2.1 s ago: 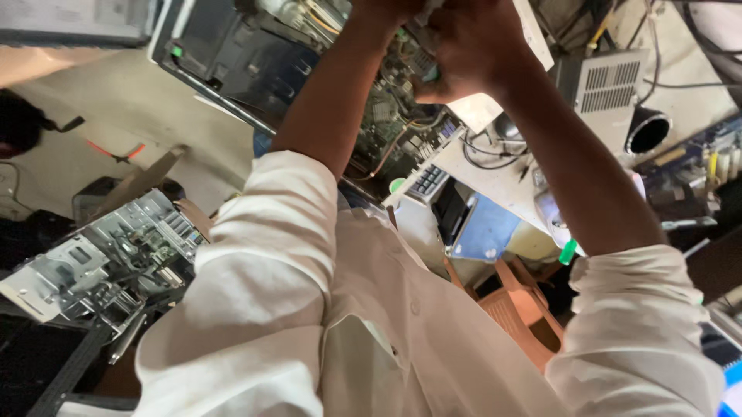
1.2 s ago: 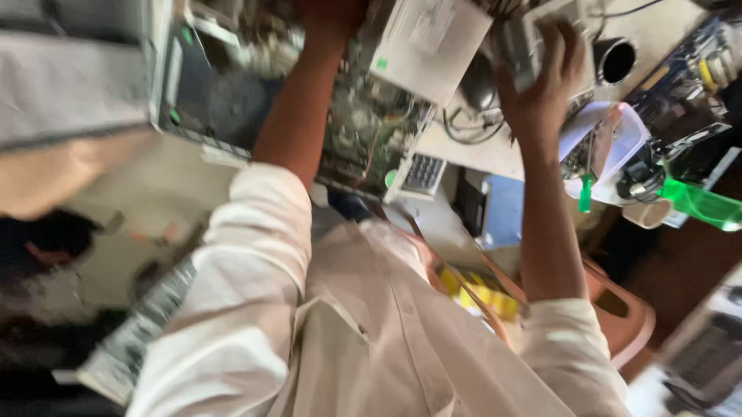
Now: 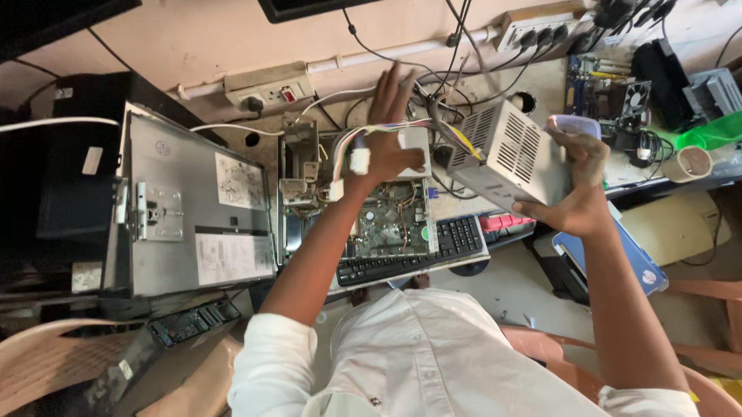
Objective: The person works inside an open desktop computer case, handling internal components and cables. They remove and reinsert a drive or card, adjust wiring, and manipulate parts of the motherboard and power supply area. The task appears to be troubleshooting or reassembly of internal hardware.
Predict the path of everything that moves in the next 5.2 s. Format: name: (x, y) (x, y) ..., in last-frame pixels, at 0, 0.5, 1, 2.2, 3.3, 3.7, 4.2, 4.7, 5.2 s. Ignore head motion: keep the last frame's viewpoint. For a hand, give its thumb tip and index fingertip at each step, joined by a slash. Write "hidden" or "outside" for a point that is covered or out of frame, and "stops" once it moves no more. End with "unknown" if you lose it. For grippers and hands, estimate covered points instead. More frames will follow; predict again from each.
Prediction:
grey vented power supply unit: (510, 156) (488, 147) (475, 176) (477, 184) stops
power supply wire bundle with white connectors: (377, 131) (343, 142) (398, 183) (422, 187) (418, 183) (417, 176) (416, 184) stops
left hand: (421, 158)/(409, 75) (352, 162)/(354, 154) (359, 187)/(355, 188) (407, 212)/(403, 196) (400, 208)/(396, 200) (399, 177)/(392, 173) (386, 177)/(386, 171) (396, 203)/(399, 192) (396, 173)/(395, 175)
right hand: (517, 205)/(570, 140) (498, 188)/(546, 125) (482, 201)/(495, 165) (424, 205)/(416, 195) (410, 205)/(411, 205) (411, 197)/(412, 195) (415, 197)/(413, 192) (413, 202)/(413, 195) (410, 202)/(413, 197)

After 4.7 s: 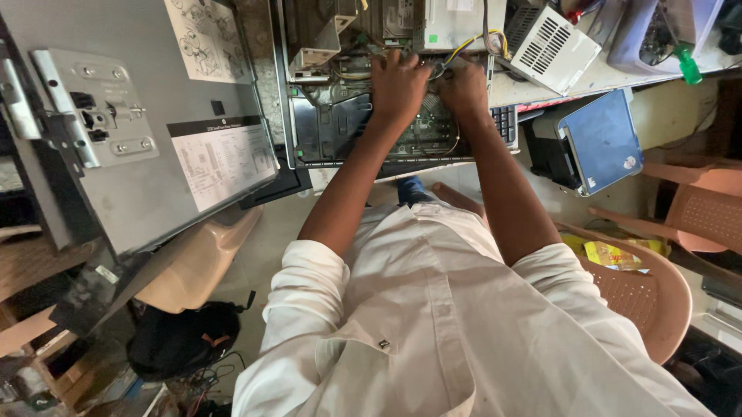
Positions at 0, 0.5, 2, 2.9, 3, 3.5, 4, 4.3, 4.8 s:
power supply wire bundle with white connectors: (450, 58) (451, 53) (446, 84) (440, 94) (438, 96) (436, 94) (438, 96) (442, 95) (439, 90)
left hand: (421, 81)/(427, 66) (433, 36)/(430, 40) (427, 90)/(439, 84) (444, 127)/(415, 84) (442, 130)/(416, 90) (442, 129)/(423, 117) (440, 133)/(429, 125) (443, 133)/(426, 107) (446, 131)/(428, 91)
right hand: (440, 80)/(441, 69) (439, 81)/(444, 73) (443, 64)/(444, 52) (437, 83)/(446, 84) (445, 79)/(445, 78) (452, 75)/(452, 78) (444, 75)/(445, 75) (457, 74)/(456, 76) (459, 76)/(457, 76)

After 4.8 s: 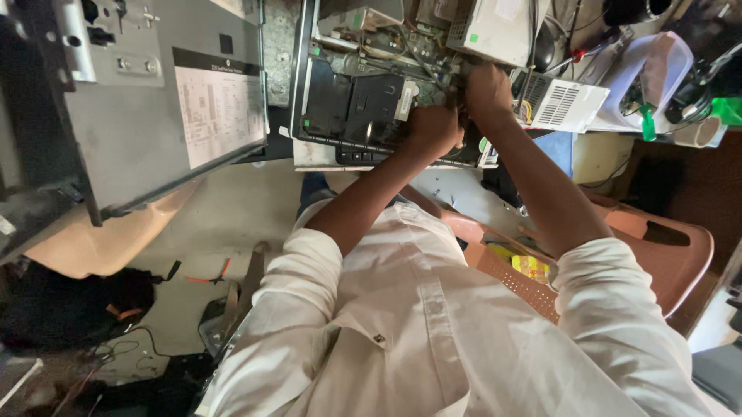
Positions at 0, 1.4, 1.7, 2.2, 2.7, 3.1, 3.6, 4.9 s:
left hand: (458, 136)/(447, 91) (454, 146)/(443, 121) (455, 146)/(443, 119) (452, 145)/(440, 121) (451, 142)/(440, 117) (452, 142)/(445, 105) (451, 132)/(447, 111) (434, 107)/(445, 81)
right hand: (477, 83)/(475, 82) (473, 82)/(473, 82) (468, 90)/(470, 85) (469, 73)/(471, 71) (454, 71)/(479, 65) (458, 73)/(479, 65) (465, 72)/(477, 65) (477, 97)/(472, 101)

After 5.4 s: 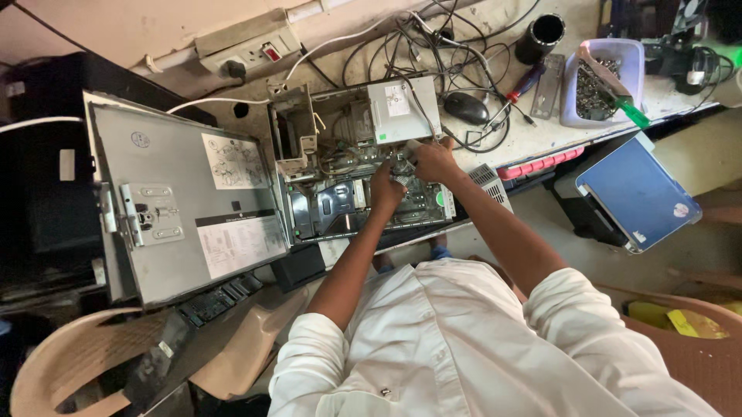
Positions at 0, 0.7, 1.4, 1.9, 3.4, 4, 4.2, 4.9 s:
left hand: (404, 187)/(396, 163) (399, 174)/(402, 167) (403, 178)/(403, 176) (394, 173)/(394, 170) (393, 184)/(384, 176) (416, 188)/(412, 178) (418, 190)/(416, 168) (417, 199)/(416, 173)
right hand: (417, 169)/(410, 154) (425, 171)/(410, 162) (425, 171)/(417, 162) (412, 187)/(404, 168) (425, 175)/(423, 173) (414, 170)/(414, 166) (415, 170)/(415, 165) (418, 164)/(415, 162)

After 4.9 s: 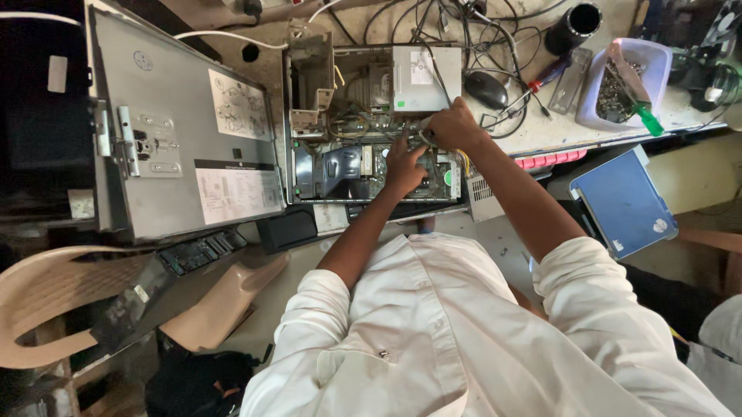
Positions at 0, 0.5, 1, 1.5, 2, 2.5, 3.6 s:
left hand: (424, 174)/(427, 148) (404, 150)/(408, 130) (415, 150)/(416, 120) (418, 143)/(416, 145) (409, 138)/(397, 132) (405, 107)/(392, 106) (405, 132)/(406, 137)
right hand: (432, 138)/(429, 135) (431, 133)/(429, 134) (433, 125)/(423, 116) (423, 143)/(421, 135) (430, 129)/(432, 128) (437, 130)/(434, 133) (441, 126)/(442, 128)

